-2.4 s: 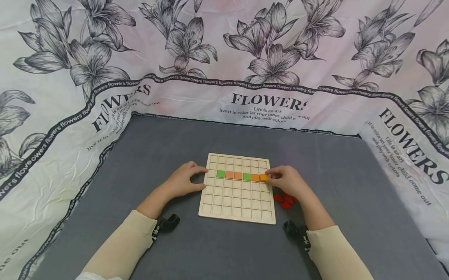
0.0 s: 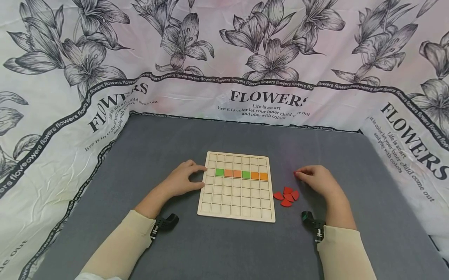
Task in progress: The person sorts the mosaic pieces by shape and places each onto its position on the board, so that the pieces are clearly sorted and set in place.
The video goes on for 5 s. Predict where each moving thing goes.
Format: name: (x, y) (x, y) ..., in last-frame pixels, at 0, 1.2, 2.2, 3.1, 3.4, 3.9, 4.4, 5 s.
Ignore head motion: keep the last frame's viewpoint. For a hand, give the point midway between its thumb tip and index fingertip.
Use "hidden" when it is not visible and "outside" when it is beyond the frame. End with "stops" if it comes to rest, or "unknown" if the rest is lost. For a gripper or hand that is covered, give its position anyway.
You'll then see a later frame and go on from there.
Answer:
red quarter-circle tile: (296, 174) (290, 160) (231, 166) (218, 179) stops
right hand: (298, 173) (292, 162) (236, 168) (222, 182) (222, 182) (224, 181) (231, 182) (275, 181)

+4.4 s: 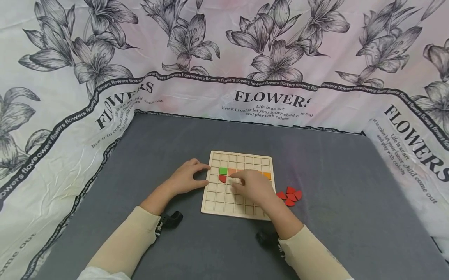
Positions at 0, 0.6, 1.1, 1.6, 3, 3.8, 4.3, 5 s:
red quarter-circle tile: (281, 195) (281, 195) (282, 195) (281, 192) (247, 169) (231, 179) stops
right hand: (235, 180) (279, 181) (285, 195) (286, 194) (252, 172) (237, 182) (237, 184) (261, 170)

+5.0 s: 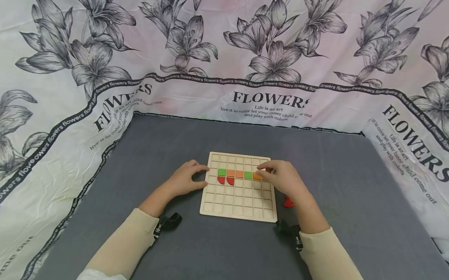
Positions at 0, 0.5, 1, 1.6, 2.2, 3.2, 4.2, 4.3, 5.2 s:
red quarter-circle tile: (289, 190) (289, 190) (289, 190) (289, 187) (286, 172) (279, 161) (240, 179) stops
right hand: (259, 171) (285, 177) (288, 191) (289, 189) (288, 174) (282, 163) (244, 180) (243, 182) (249, 179)

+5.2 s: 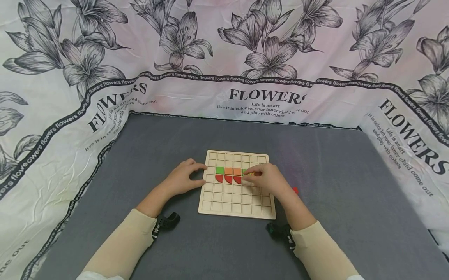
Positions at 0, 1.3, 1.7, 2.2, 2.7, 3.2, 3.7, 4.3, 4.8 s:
red quarter-circle tile: (295, 191) (295, 191) (295, 192) (291, 175) (274, 166) (253, 166) (247, 178) stops
right hand: (247, 176) (294, 194) (295, 193) (293, 178) (277, 168) (259, 168) (252, 179) stops

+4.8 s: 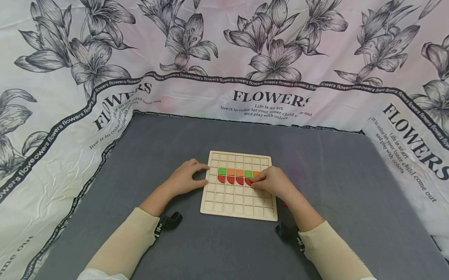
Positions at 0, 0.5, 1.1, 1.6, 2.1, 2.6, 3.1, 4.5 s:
red quarter-circle tile: (290, 197) (290, 197) (290, 197) (290, 197) (290, 189) (281, 177) (267, 172) (258, 182)
right hand: (254, 184) (266, 177) (290, 188) (294, 196) (295, 189) (286, 178) (274, 173) (263, 184)

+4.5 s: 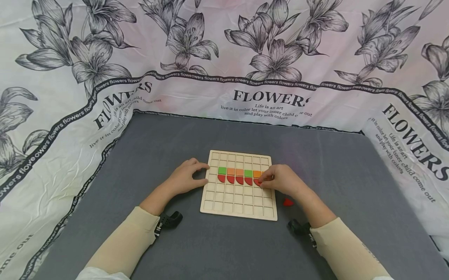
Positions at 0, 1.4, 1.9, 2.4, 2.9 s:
red quarter-circle tile: (288, 202) (286, 192) (288, 188) (274, 178) (268, 184)
right hand: (263, 184) (289, 195) (291, 190) (278, 182) (272, 186)

